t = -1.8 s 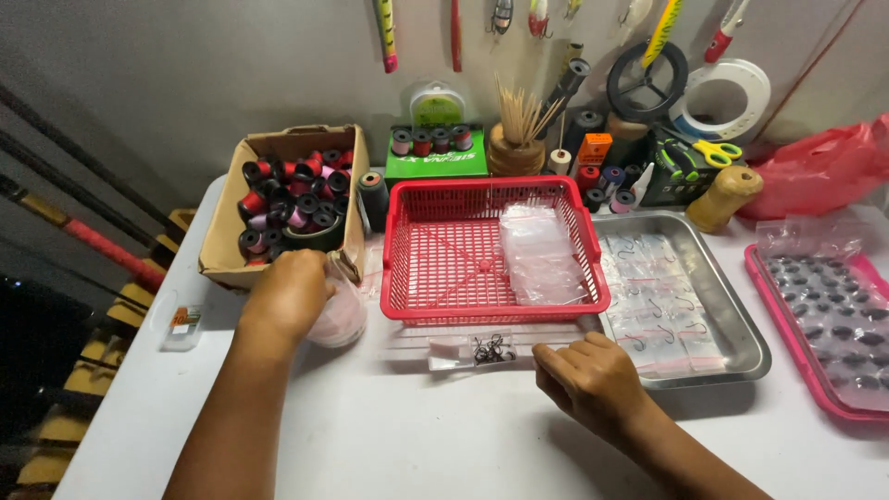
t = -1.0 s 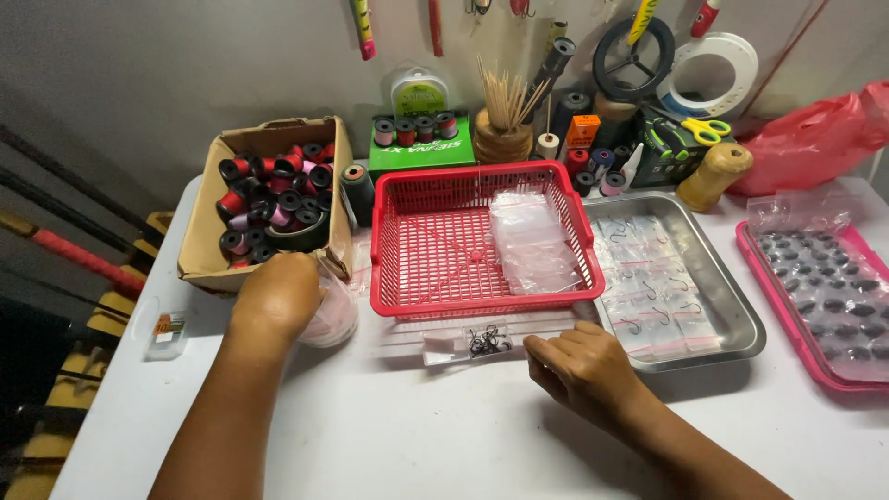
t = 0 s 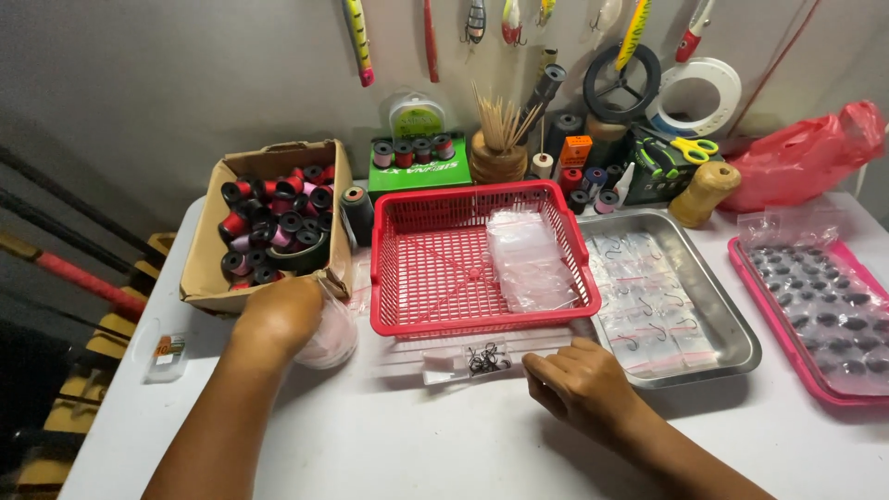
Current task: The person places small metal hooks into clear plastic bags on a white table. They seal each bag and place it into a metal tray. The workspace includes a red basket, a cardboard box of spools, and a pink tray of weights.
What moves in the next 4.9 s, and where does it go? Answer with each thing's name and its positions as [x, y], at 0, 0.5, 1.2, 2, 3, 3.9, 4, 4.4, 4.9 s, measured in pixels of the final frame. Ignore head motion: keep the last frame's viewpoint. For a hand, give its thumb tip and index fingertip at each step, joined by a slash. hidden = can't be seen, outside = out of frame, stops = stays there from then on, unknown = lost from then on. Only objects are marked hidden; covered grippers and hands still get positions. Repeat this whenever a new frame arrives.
small clear zip bag: hidden hidden [291, 283] [484, 330] [495, 336] [492, 351] [490, 353] [500, 354] [502, 334]
left hand: [297, 309]/[309, 315] [289, 310]/[303, 316] [288, 277]/[278, 281] [482, 363]/[496, 305] [487, 352]/[481, 325] [498, 360]/[499, 334] [498, 367]/[497, 335] [499, 374]/[499, 338] [472, 344]/[475, 331]
right hand: [536, 362]/[538, 375] [533, 359]/[533, 363] [526, 358]/[524, 357] [493, 359]/[482, 339] [520, 336]/[519, 344] [495, 355]/[484, 361] [493, 355]/[486, 367] [483, 367]/[480, 375] [507, 344]/[484, 335]

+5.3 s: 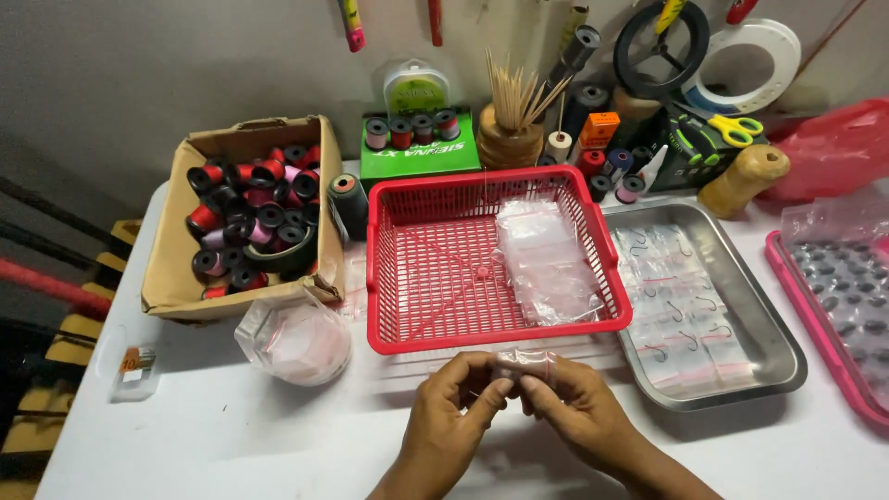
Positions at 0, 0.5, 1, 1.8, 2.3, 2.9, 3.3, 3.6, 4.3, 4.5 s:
small clear zip bag: [524, 364] [516, 379] [510, 380] [509, 376] [499, 380] [449, 356] [456, 351] [462, 354] [469, 355] [469, 357]
left hand: [508, 383]/[509, 368] [493, 371]/[505, 365] [488, 369]/[497, 371] [510, 411]/[506, 346] [513, 394]/[499, 360] [465, 363]/[450, 325] [470, 367]/[454, 328] [475, 369]/[459, 332] [488, 372]/[468, 334] [487, 373]/[467, 333]
right hand: [525, 384]/[499, 361] [518, 400]/[489, 380] [512, 402]/[484, 386] [509, 398]/[491, 390] [509, 400]/[496, 396] [518, 373]/[523, 366] [514, 376]/[500, 365] [509, 372]/[518, 376] [517, 392]/[518, 377] [516, 378]/[515, 372]

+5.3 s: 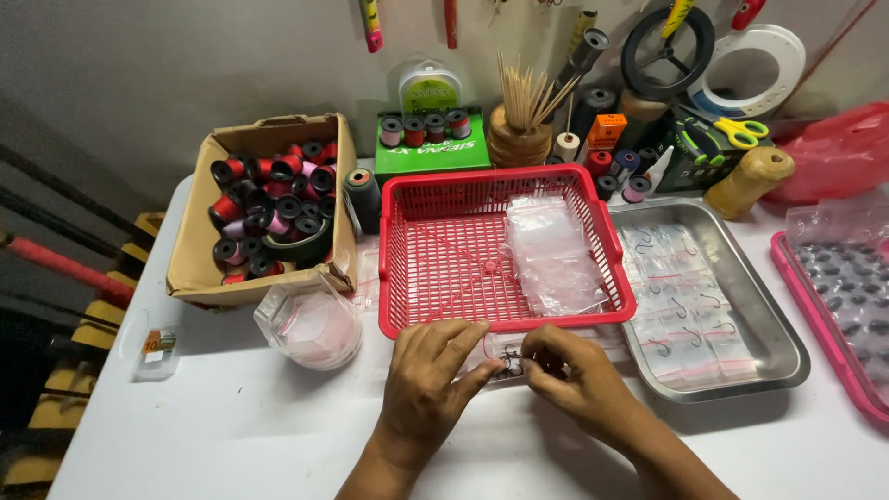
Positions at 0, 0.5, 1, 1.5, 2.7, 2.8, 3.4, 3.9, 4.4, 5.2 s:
small clear zip bag: [486, 349] [494, 351] [507, 354] [512, 364] [514, 344] [515, 345] [516, 350] [514, 348] [514, 352] [511, 358]
small black fishing hook: [525, 358] [521, 353] [519, 350] [515, 367] [507, 346] [508, 346] [510, 350] [512, 353] hidden hidden
left hand: [501, 363]/[486, 327] [506, 365]/[492, 328] [511, 370]/[497, 333] [528, 385]/[511, 348] [508, 367]/[507, 362] [508, 367]/[506, 363] [515, 373]/[513, 359] [499, 359]/[496, 368] [510, 367]/[504, 347] [508, 370]/[499, 352]
right hand: [525, 366]/[528, 365] [528, 354]/[529, 362] [537, 350]/[534, 358] [524, 365]/[523, 377] [541, 358]/[526, 349] [541, 357]/[526, 350] [538, 363]/[531, 358] [538, 360]/[526, 358] [533, 368]/[530, 364] [529, 356]/[519, 357]

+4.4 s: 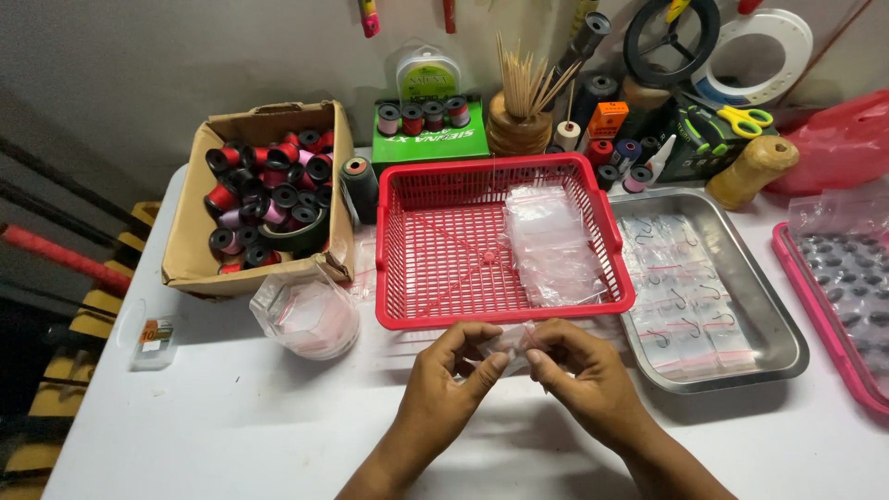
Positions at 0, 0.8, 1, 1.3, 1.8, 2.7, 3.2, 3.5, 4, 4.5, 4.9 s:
small clear zip bag: [511, 342] [508, 347] [506, 352] [511, 350] [513, 347] [514, 351] [510, 354] [508, 359] stops
left hand: [507, 356]/[501, 336] [505, 359]/[496, 341] [505, 354]/[510, 342] [502, 350]/[508, 346] [499, 352]/[504, 345] [503, 355]/[509, 350] [513, 369]/[509, 351] [513, 365]/[515, 356] [511, 365]/[508, 358] [508, 365]/[500, 363] [505, 364]/[505, 365]

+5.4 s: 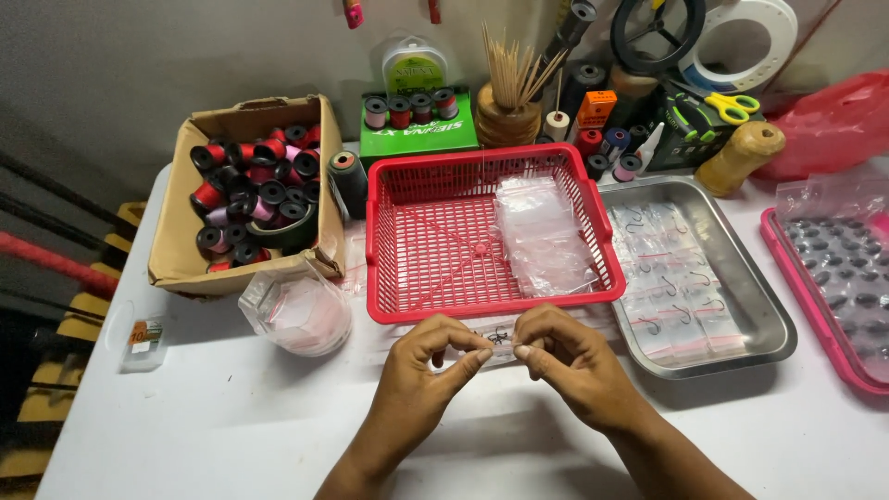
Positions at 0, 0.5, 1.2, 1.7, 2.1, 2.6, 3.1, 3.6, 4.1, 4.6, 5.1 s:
small clear zip bag: [503, 351] [499, 342] [502, 347] [502, 353] [513, 370] [528, 361] [535, 406] [577, 422] [722, 301] [747, 199] [695, 240]
left hand: [489, 352]/[492, 350] [479, 340]/[479, 336] [500, 352]/[497, 348] [490, 358]/[487, 359] [489, 345]/[480, 326] [451, 320]/[442, 301] [451, 317]/[440, 301] [451, 319]/[439, 295] [442, 315]/[428, 289] [487, 367]/[481, 341] [485, 370]/[480, 343]
right hand: [520, 352]/[518, 351] [516, 349]/[511, 333] [509, 354]/[509, 350] [520, 359]/[504, 354] [529, 374]/[537, 382] [537, 374]/[549, 386] [552, 404]/[549, 404] [606, 419]/[604, 417] [736, 296]/[700, 299] [771, 197]/[775, 192] [708, 238]/[705, 227]

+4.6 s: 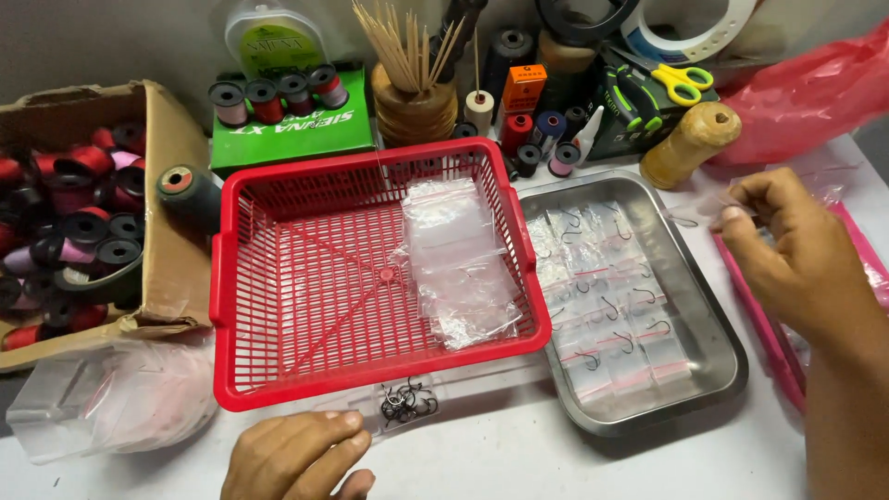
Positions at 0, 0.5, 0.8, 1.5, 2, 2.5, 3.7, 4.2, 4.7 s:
small clear zip bag: [697, 212] [637, 254] [633, 240] [582, 248] [596, 246] [589, 259] [565, 285] [555, 277] [555, 277]
small black fishing hook: [683, 219] hidden hidden hidden [596, 240] [588, 263] hidden [550, 269] [550, 269]
left hand: [370, 476]/[363, 438] [378, 461]/[370, 426] [377, 465]/[369, 426] [373, 464]/[364, 426] [371, 465]/[361, 426] [368, 462]/[357, 426] [364, 457]/[356, 425] stops
right hand: [725, 212]/[730, 204] [652, 255]/[650, 240] [648, 244]/[648, 231] [600, 275]/[601, 266] [624, 250]/[626, 238] [614, 257]/[623, 259] [594, 271]/[608, 297] [584, 326]/[590, 326] [573, 324]/[589, 327]

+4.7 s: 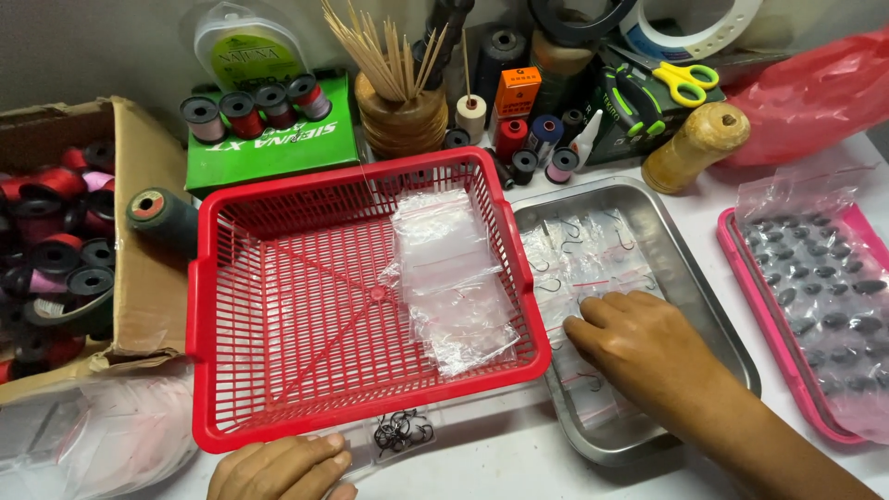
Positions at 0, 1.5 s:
small clear zip bag: [554, 293] [554, 336]
small black fishing hook: [549, 285] [550, 324]
left hand: [356, 484]/[345, 452] outside
right hand: [574, 340]/[591, 343] outside

